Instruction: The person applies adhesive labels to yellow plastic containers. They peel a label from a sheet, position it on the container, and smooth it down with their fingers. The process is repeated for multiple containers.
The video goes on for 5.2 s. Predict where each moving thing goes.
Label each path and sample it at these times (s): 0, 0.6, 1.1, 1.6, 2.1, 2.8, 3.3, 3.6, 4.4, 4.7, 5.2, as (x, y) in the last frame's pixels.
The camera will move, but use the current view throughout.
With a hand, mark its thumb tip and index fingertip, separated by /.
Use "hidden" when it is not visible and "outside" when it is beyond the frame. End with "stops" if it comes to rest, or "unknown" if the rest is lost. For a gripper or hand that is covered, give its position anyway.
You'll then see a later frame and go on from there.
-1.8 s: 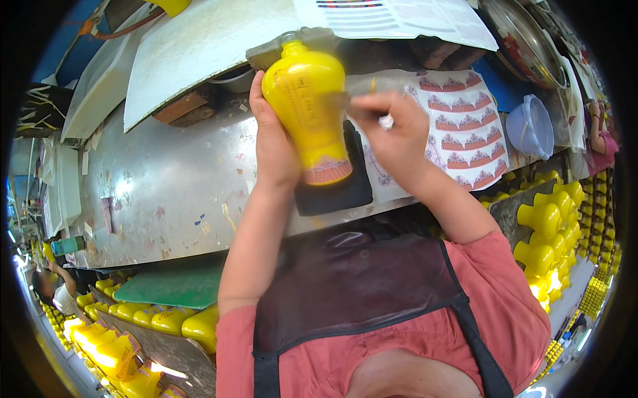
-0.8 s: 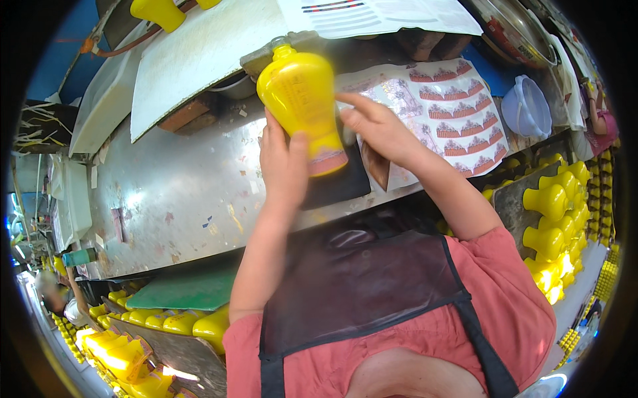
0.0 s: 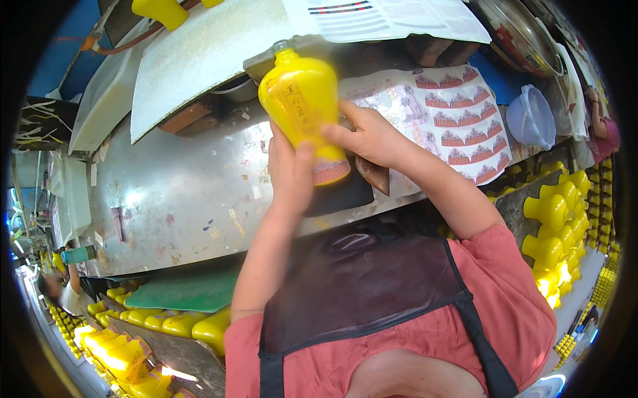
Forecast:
flat brown scraper: (374, 174) (379, 174) (382, 176) (379, 173) (383, 169) (324, 145) (309, 41) (279, 63) (305, 42) (318, 64) (340, 102)
left hand: (306, 135)/(290, 105) (324, 133)/(272, 105) (326, 140)/(273, 104) (299, 141)/(275, 107) (300, 140)/(278, 110) (279, 139)/(272, 110) (321, 111)/(260, 81) (311, 93)/(269, 79) (287, 69)/(281, 62) (268, 66)/(276, 62) (267, 83)/(273, 69)
right hand: (322, 131)/(318, 107) (332, 129)/(322, 107) (333, 135)/(327, 108) (332, 129)/(324, 106) (333, 130)/(323, 107) (335, 137)/(322, 116) (313, 52)/(305, 26) (281, 56)/(274, 44) (313, 46)/(308, 33) (329, 165)/(317, 163) (354, 126)/(348, 111)

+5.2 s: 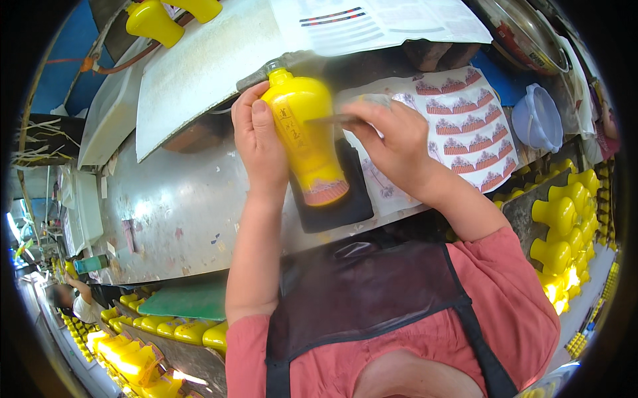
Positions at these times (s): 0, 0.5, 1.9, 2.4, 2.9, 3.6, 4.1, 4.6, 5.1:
yellow vase-shaped bottle: (306, 134) (305, 128) (307, 135) (305, 134) (309, 126) (298, 123) (304, 133) (306, 131) (296, 132)
flat brown scraper: (334, 119) (321, 146) (299, 79) (297, 79) hidden hidden (294, 87) (347, 86) (321, 162)
left hand: (262, 104)/(267, 87) (258, 106)/(261, 88) (285, 120)/(268, 85) (282, 112)/(268, 81) (273, 87)/(267, 69) (253, 106)/(255, 84) (315, 138)/(254, 104) (321, 188)/(289, 143) (324, 185)/(282, 151)
right hand: (350, 143)/(342, 129) (331, 140)/(331, 113) (305, 75)/(307, 52) (305, 75)/(306, 51) (327, 160)/(299, 147) (306, 156)/(287, 145) (299, 73)/(290, 57) (350, 97)/(355, 81) (334, 166)/(333, 162)

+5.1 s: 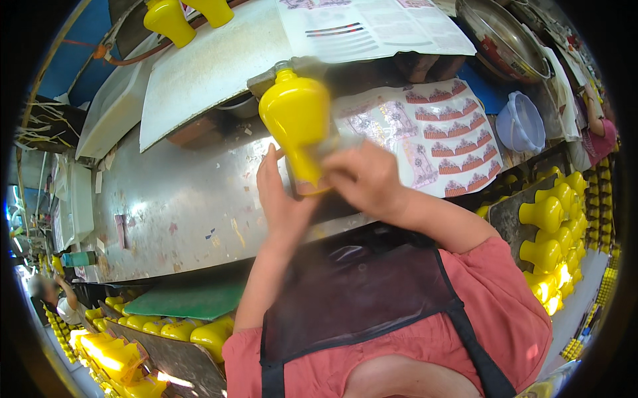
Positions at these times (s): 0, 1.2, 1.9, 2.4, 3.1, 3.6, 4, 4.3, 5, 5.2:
flat brown scraper: (321, 153) hidden hidden hidden (425, 230) (393, 249) (420, 231) (405, 240) (415, 216) (407, 135)
clear purple floral decal: (384, 168) (384, 168) (390, 190) (384, 202) (387, 213) (360, 229) (360, 225) (348, 233) (332, 227) (328, 108)
left hand: (320, 182)/(284, 146) (327, 179)/(285, 139) (329, 181)/(282, 142) (337, 210)/(320, 185) (365, 216)/(350, 169) (348, 213)/(340, 197) (318, 203)/(317, 179) (338, 207)/(341, 183) (328, 219)/(317, 190) (293, 159)/(276, 140)
right hand: (332, 158)/(332, 152) (384, 204)/(389, 179) (380, 220)/(379, 191) (392, 205)/(392, 198) (390, 195)/(386, 195) (361, 216)/(364, 207) (378, 204)/(375, 201) (365, 208)/(370, 202) (356, 201)/(356, 194) (349, 94)/(344, 92)

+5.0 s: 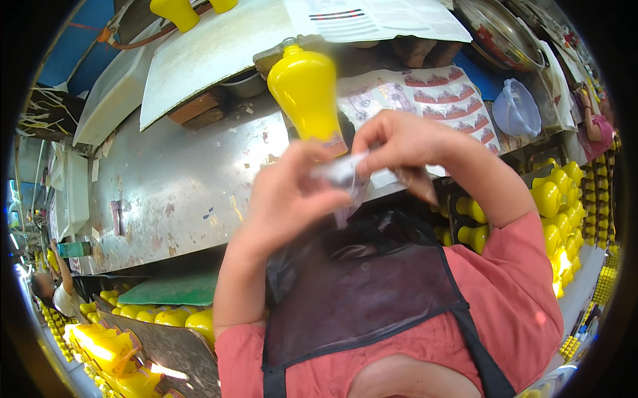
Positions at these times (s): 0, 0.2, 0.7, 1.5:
flat brown scraper: (419, 184) (409, 103) (388, 101) (361, 100)
clear purple floral decal: (341, 182) (336, 74) (311, 101) (321, 102)
left hand: (331, 188)/(321, 158) (297, 130)/(279, 112) (284, 92)/(267, 82) (305, 127)/(270, 102)
right hand: (360, 169)/(360, 164) (353, 64)/(348, 64) (348, 116)/(315, 115) (318, 61)/(317, 51)

